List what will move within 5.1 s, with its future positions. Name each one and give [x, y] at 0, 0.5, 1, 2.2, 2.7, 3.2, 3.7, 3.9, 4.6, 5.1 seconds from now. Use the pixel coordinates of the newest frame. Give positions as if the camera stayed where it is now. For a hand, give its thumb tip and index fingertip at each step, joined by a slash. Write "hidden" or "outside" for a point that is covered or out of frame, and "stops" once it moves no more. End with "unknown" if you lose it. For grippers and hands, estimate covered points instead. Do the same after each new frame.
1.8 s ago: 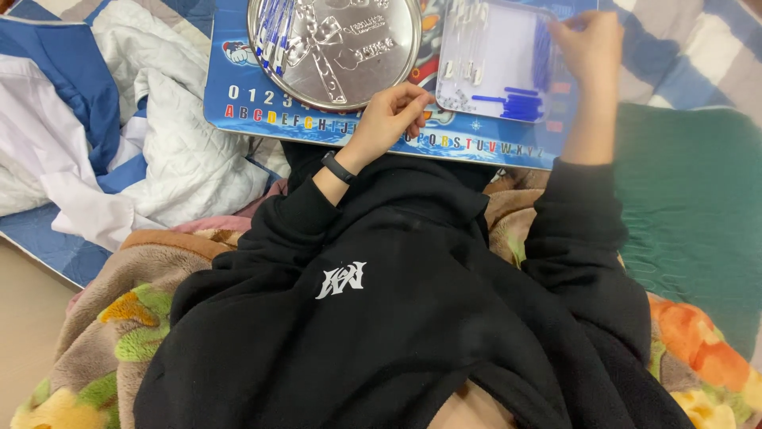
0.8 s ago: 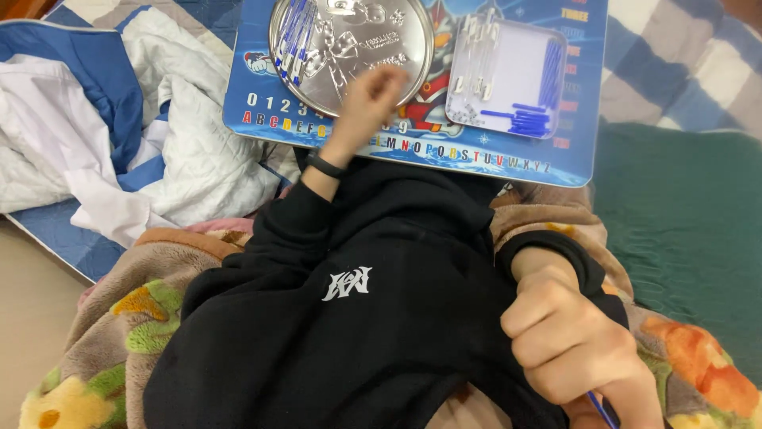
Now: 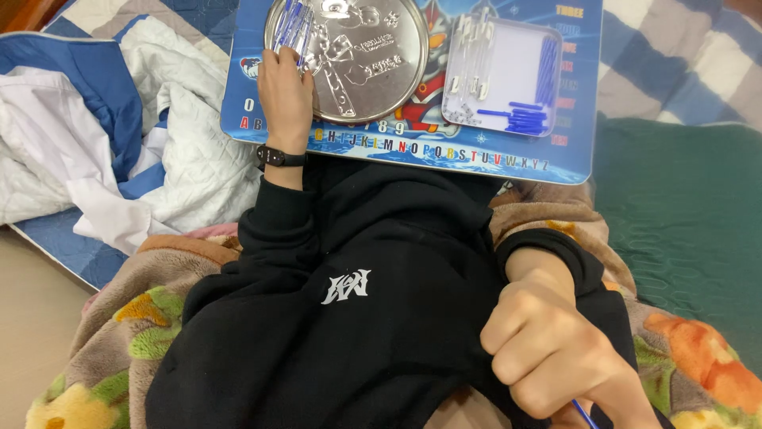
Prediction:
thin blue rod tool: [583, 415] [623, 384] [573, 156] [478, 144] [528, 104] [489, 123] [599, 90] hidden hidden hidden
clear pen with white clip: hidden [297, 36] [431, 87] [436, 113] [433, 112] [437, 125] [446, 127] [448, 125] [441, 118] [457, 117]
blue pen plunger: hidden hidden [394, 87] [411, 98] [449, 99] [459, 117] [550, 107] [525, 108] [522, 108] hidden
left hand: [306, 72]/[297, 61] [295, 59]/[293, 57] [413, 98]/[418, 82] [440, 115]/[438, 96] [443, 123]/[440, 106] [450, 135]/[441, 124] [446, 131]/[450, 136] [448, 135]/[452, 140] [439, 124]/[446, 117] [432, 114]/[440, 102]
right hand: [567, 417]/outside [573, 400]/[582, 413] [535, 135]/[501, 125] [447, 120]/[440, 113] [517, 98]/[484, 104] [457, 121]/[455, 112] [567, 94]/[560, 86] [534, 115]/[536, 103] [528, 112]/[521, 108] [490, 140]/[484, 115]

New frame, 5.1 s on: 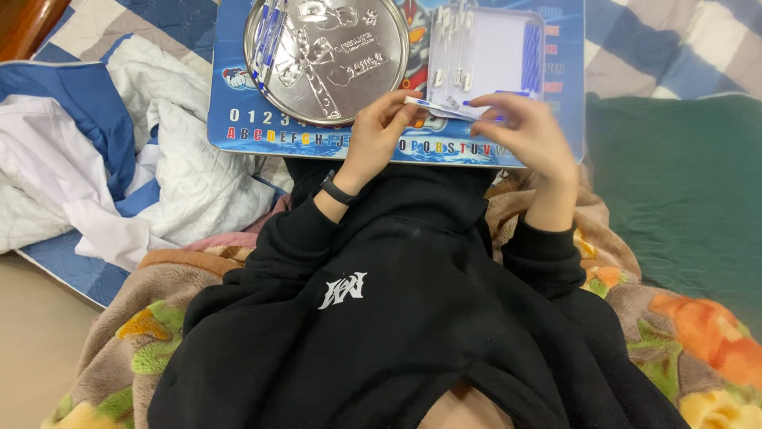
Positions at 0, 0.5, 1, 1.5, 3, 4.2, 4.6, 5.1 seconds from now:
thin blue rod tool: hidden [479, 91] [626, 83] hidden [482, 24] [549, 4] hidden hidden
clear pen with white clip: [441, 108] [457, 88] [591, 66] [459, 54] stops
blue ink refill: hidden hidden [453, 94] [419, 73] [429, 73] [529, 44] [524, 51] hidden
left hand: [415, 108]/[423, 94] [435, 138]/[431, 150] [424, 126]/[433, 124] [412, 106]/[423, 108] [416, 111]/[422, 124] [423, 123]/[429, 128] [418, 116]/[426, 132] [436, 146]/[415, 155]
right hand: [475, 130]/[468, 104] [451, 101]/[445, 94] [581, 68]/[584, 50] [466, 49]/[500, 2] [447, 36]/[447, 43] [537, 16]/[550, 33] [517, 58]/[532, 51] [543, 32]/[548, 42]

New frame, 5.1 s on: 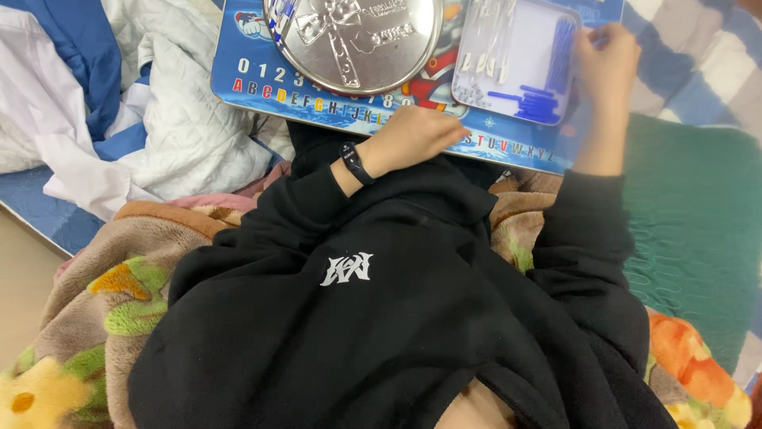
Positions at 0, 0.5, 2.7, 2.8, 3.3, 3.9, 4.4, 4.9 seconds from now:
thin blue rod tool: hidden hidden hidden hidden [502, 88] hidden hidden [497, 113]
clear pen with white clip: hidden hidden hidden hidden [468, 101] [440, 60] [435, 98] [441, 105]
blue pen plunger: hidden hidden hidden hidden hidden [459, 41] [446, 53] [432, 65]
left hand: [465, 135]/[440, 141] [468, 424]/[484, 312] unknown
right hand: [584, 32]/[586, 43] [642, 60]/[637, 79] [627, 62]/[608, 61] [623, 63]/[601, 58] [468, 91]/[468, 86] [506, 78]/[488, 61] [445, 92]/[438, 75] [463, 95]/[447, 87]

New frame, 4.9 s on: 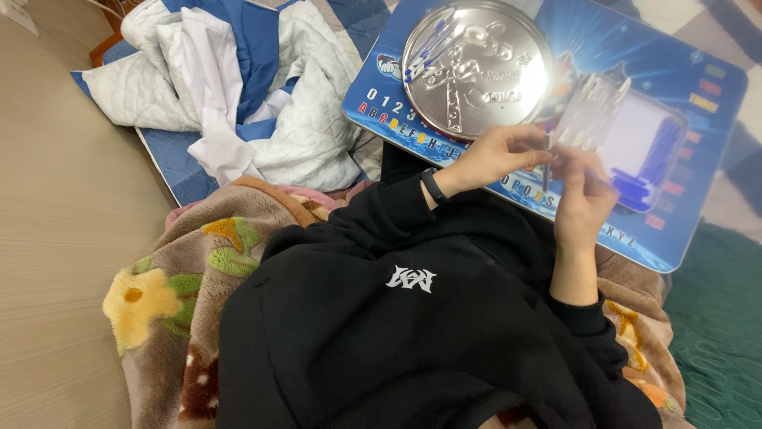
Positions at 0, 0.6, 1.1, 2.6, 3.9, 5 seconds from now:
thin blue rod tool: [601, 181] [603, 172] outside [688, 189] hidden [638, 139]
clear pen with white clip: [547, 162] [554, 159] [557, 172] [591, 170] [611, 122] [617, 120]
blue pen plunger: [548, 127] [616, 153] [684, 179] hidden hidden hidden
blue ink refill: hidden hidden hidden hidden [559, 134] [577, 145]
left hand: [556, 158]/[560, 139] [556, 174]/[555, 162] [552, 180]/[562, 175] [554, 170]/[556, 172] [545, 149]/[547, 163] [551, 165]/[542, 180]
right hand: [573, 158]/[557, 148] [573, 155]/[572, 154] [706, 175]/[687, 175] [624, 181]/[625, 170] [609, 134]/[604, 106] [600, 141]/[593, 137]

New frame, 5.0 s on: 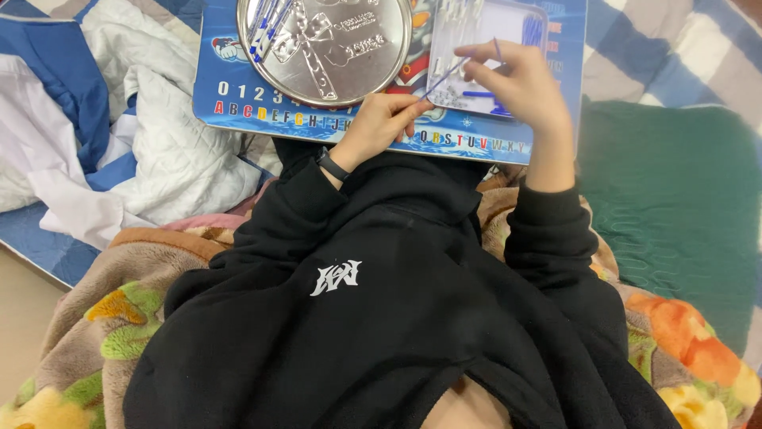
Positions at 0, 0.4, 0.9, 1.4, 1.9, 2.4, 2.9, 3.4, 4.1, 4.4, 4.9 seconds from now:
thin blue rod tool: [498, 51] hidden hidden hidden [354, 173] [416, 146] [424, 135] [509, 78] [459, 121] [455, 118] [476, 93]
clear pen with white clip: hidden hidden hidden hidden hidden hidden [302, 17] [424, 86] [417, 79] [413, 76] [416, 101]
blue pen plunger: hidden hidden hidden hidden hidden hidden hidden [381, 59] [390, 59] [384, 56] [407, 67]
blue ink refill: [445, 76] [517, 40] [529, 50] hidden hidden hidden hidden hidden hidden hidden hidden
left hand: [429, 105]/[428, 123] [424, 102]/[432, 100] [421, 98]/[433, 107] [441, 50]/[427, 75] [358, 28]/[353, 37] [307, 24]/[307, 23] [289, 38]/[288, 20] [411, 71]/[408, 35] [413, 70]/[421, 61] [410, 67]/[414, 54] [431, 98]/[432, 76]
right hand: [464, 65]/[458, 62] [538, 5]/[528, 14] [536, 31]/[550, 34] [453, 58]/[454, 74] [326, 173]/[316, 167] [392, 150]/[381, 146] [403, 132]/[398, 139] [489, 77]/[462, 70] [434, 98]/[425, 84] [432, 94]/[424, 81] [454, 82]/[439, 82]

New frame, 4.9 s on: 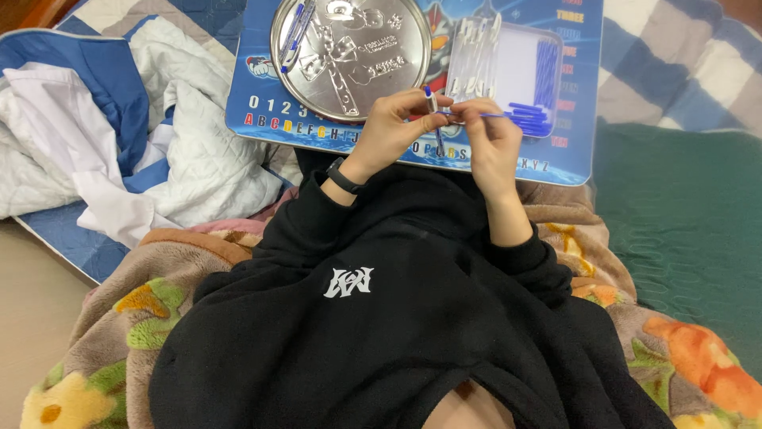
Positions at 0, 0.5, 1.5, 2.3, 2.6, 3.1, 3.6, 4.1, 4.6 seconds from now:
thin blue rod tool: [492, 116] [484, 111] hidden hidden hidden hidden [499, 25] [543, 30] hidden
clear pen with white clip: [435, 122] [441, 120] [445, 112] [452, 107] [474, 105] [540, 33] [516, 49] [493, 64] [493, 64]
blue pen plunger: [427, 91] [461, 113] [524, 108] hidden hidden hidden hidden hidden hidden
blue ink refill: hidden hidden hidden hidden hidden [471, 80] [453, 63] [469, 69] [474, 57]
left hand: [449, 119]/[450, 99] [453, 133]/[455, 114] [448, 122]/[449, 115] [436, 104]/[437, 90] [450, 128]/[454, 130] [444, 119]/[452, 120] [437, 104]/[442, 115] [438, 109]/[444, 113] [424, 98]/[438, 98]
right hand: [471, 105]/[457, 105] [456, 116]/[457, 103] [529, 115]/[526, 107] [478, 139]/[475, 118] [507, 93]/[504, 87] [605, 9]/[602, 0] [488, 23]/[490, 19] [504, 34]/[502, 40] [503, 88]/[497, 90]

